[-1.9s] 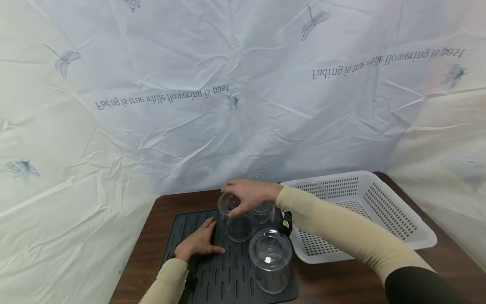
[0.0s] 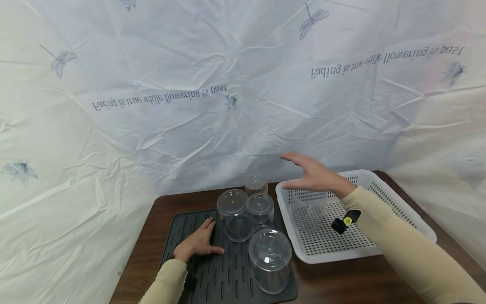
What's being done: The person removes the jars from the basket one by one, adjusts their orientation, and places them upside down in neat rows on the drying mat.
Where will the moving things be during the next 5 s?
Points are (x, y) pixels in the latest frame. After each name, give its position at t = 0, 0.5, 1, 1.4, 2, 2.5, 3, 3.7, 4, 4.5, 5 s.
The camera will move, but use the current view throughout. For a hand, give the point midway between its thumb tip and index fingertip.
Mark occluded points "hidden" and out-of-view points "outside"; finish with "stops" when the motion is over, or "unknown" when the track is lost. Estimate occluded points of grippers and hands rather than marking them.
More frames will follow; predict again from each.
right hand: (283, 171) (305, 175) (321, 185) (322, 190) (324, 195) (324, 197) (323, 202) (319, 201) stops

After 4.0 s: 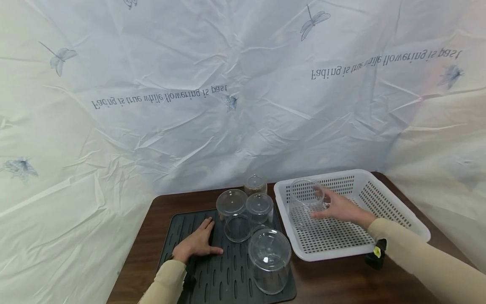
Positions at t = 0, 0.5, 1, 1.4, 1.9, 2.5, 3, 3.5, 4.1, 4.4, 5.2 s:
tall clear plastic jar: (307, 203) (307, 204) (310, 206) (313, 204) (316, 201) (320, 196) (317, 187) (313, 180) (307, 174) (296, 172) (279, 178)
right hand: (316, 200) (315, 201) (315, 202) (316, 201) (320, 195) (323, 189) (322, 182) (317, 177) (308, 173) (297, 171) (277, 180)

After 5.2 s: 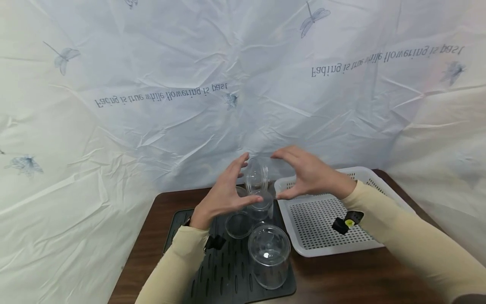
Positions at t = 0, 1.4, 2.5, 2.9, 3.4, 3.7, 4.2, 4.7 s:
tall clear plastic jar: (278, 175) (276, 172) (273, 172) (271, 173) (252, 189) (243, 202) (240, 210) (232, 219)
left hand: (258, 176) (253, 176) (250, 176) (239, 180) (210, 189) (208, 203) (210, 220) (212, 231)
right hand: (277, 177) (302, 156) (298, 161) (296, 157) (277, 165) (262, 176) (246, 191) (232, 206)

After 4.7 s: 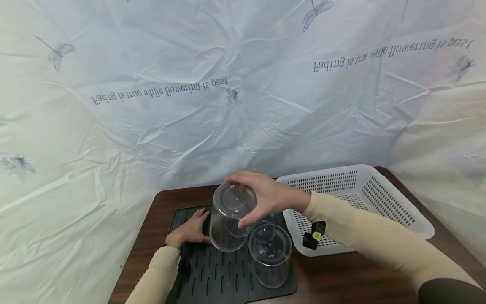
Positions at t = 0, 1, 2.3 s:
tall clear plastic jar: (232, 216) (227, 242) (231, 242)
right hand: (232, 204) (219, 238) (223, 238)

